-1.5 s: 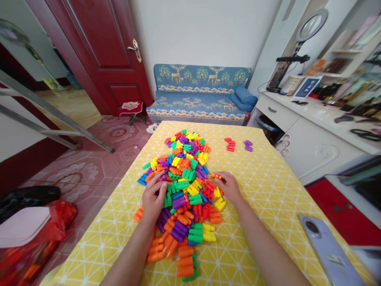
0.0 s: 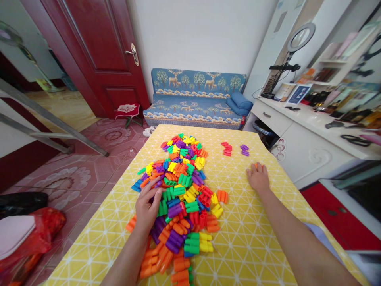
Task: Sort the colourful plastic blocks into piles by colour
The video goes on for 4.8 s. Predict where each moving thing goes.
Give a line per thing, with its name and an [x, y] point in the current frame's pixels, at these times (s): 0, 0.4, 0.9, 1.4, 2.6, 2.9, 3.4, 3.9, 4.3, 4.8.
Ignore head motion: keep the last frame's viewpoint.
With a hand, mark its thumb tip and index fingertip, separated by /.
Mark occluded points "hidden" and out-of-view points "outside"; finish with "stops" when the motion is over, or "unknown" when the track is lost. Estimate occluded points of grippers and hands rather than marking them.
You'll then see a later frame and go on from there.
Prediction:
orange plastic block: [256, 167] [262, 169] [265, 169] stops
purple plastic block: hidden hidden hidden hidden [223, 176] [241, 172] [242, 159] [244, 153] stops
left hand: [161, 191]/[165, 191] [161, 191]/[165, 192] [161, 191]/[165, 191] [176, 191]/[175, 174] [193, 180]/[191, 168] [192, 179]/[192, 169] [198, 180]/[202, 175] [196, 180]/[202, 177] [195, 179]/[200, 181] [198, 181]/[205, 181]
right hand: [248, 169]/[252, 164] [249, 169]/[256, 166] [246, 167]/[255, 163] [211, 182]/[210, 174] [220, 176]/[219, 176] [241, 173]/[246, 169] [233, 166]/[239, 159] [233, 158]/[242, 153] [225, 167]/[233, 162] [207, 182]/[203, 174]

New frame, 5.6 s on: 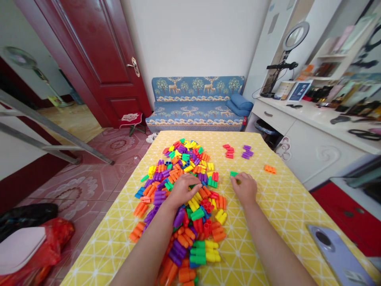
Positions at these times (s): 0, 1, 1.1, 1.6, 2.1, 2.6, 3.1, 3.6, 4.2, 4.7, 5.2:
red plastic block: hidden [211, 182] [209, 183] [215, 180] [216, 180] [233, 182] [222, 165] [224, 156] stops
left hand: [202, 186]/[204, 186] [204, 192]/[206, 175] [204, 191]/[206, 175] [194, 179]/[195, 173] [200, 186]/[202, 176] [198, 187]/[202, 179] [198, 187]/[201, 179] [197, 187]/[201, 174] [195, 183]/[203, 174] [202, 180]/[204, 179] [208, 187]/[204, 185]
right hand: [232, 177]/[233, 181] [213, 184]/[209, 179] [211, 185]/[207, 180] [216, 183]/[215, 178] [219, 182]/[218, 177] [235, 181]/[237, 176] [221, 167]/[218, 164] [224, 159]/[221, 155] [221, 180]/[219, 177] [211, 187]/[210, 178] [207, 191]/[203, 182]

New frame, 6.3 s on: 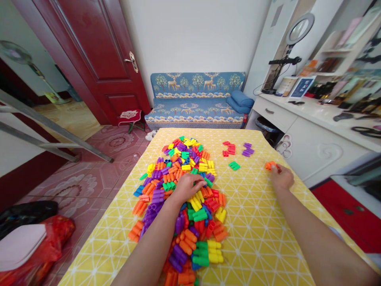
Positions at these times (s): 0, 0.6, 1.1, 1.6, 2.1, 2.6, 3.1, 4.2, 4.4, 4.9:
green plastic block: hidden [210, 177] [207, 180] [206, 179] [209, 180] [241, 173] [239, 170] stops
orange plastic block: hidden hidden hidden hidden hidden hidden hidden [188, 177] [189, 178] [202, 182]
left hand: [206, 183]/[206, 184] [205, 184]/[205, 181] [206, 187]/[208, 175] [206, 184]/[206, 172] [207, 186]/[208, 169] [206, 185]/[209, 181] [191, 172]/[193, 167] [189, 179]/[190, 172] [188, 180]/[193, 175] [204, 180]/[206, 177]
right hand: [274, 167]/[275, 167] [221, 178]/[222, 172] [211, 184]/[209, 182] [208, 187]/[209, 176] [213, 185]/[211, 179] [243, 176]/[242, 174] [236, 177]/[234, 173] [219, 183]/[215, 181] [217, 183]/[213, 181] [207, 190]/[207, 175]

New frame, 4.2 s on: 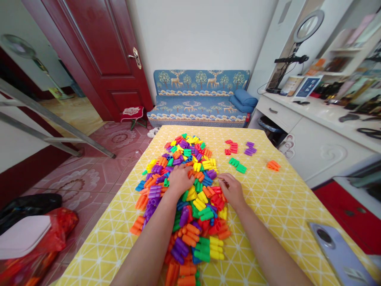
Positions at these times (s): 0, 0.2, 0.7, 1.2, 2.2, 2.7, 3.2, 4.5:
orange plastic block: [190, 173] [192, 174] [204, 178] [208, 180] [276, 175] stops
orange plastic block: hidden hidden hidden hidden [197, 175] [194, 176] [199, 177] [278, 169]
left hand: [191, 175]/[192, 169] [190, 176]/[195, 172] [207, 177]/[208, 173] [208, 179]/[208, 175] [201, 179]/[200, 173] [194, 180]/[199, 171] [200, 176]/[200, 173] [196, 173]/[195, 160]
right hand: [220, 180]/[216, 178] [219, 180]/[215, 178] [209, 187]/[210, 172] [210, 187]/[211, 173] [278, 179]/[282, 176] [258, 177]/[256, 175] [204, 185]/[203, 170] [277, 173]/[284, 170]

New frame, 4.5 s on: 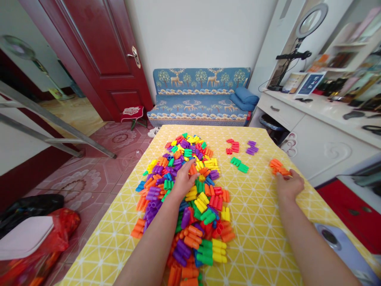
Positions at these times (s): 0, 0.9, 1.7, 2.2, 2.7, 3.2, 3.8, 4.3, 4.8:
orange plastic block: [193, 168] [200, 176] [251, 166] [291, 173] [289, 173] stops
left hand: [197, 174]/[196, 160] [203, 177]/[200, 163] [204, 177]/[201, 161] [204, 177]/[202, 162] [203, 176]/[202, 163] [194, 168]/[197, 158] [170, 165]/[159, 157] [173, 166]/[169, 162] [202, 181]/[202, 172]
right hand: [280, 172]/[287, 169] [204, 181]/[200, 171] [249, 170]/[254, 161] [296, 173]/[301, 175] unknown

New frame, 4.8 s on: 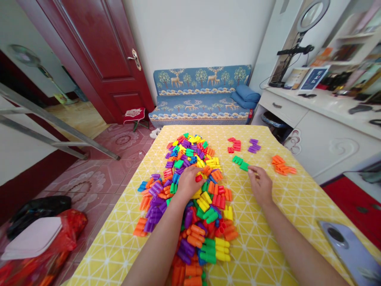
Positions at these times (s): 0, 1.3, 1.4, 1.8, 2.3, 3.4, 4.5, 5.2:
red plastic block: [199, 179] [192, 173] [191, 173] [192, 172] [191, 172] [196, 178] stops
orange plastic block: hidden [264, 179] [264, 175] [265, 168] [269, 162] stops
yellow plastic block: hidden hidden hidden hidden hidden [205, 177] [255, 185] [287, 189]
left hand: [204, 180]/[204, 171] [195, 173]/[195, 166] [195, 173]/[196, 166] [195, 174]/[196, 166] [195, 173]/[196, 166] [203, 175]/[207, 173] [205, 180]/[207, 178] [205, 181]/[206, 178]
right hand: [249, 172]/[248, 168] [261, 180]/[265, 175] [263, 177]/[267, 172] [261, 170]/[261, 171] [260, 171]/[260, 168] [210, 188]/[208, 174] [253, 184]/[256, 178] [283, 190]/[287, 185]

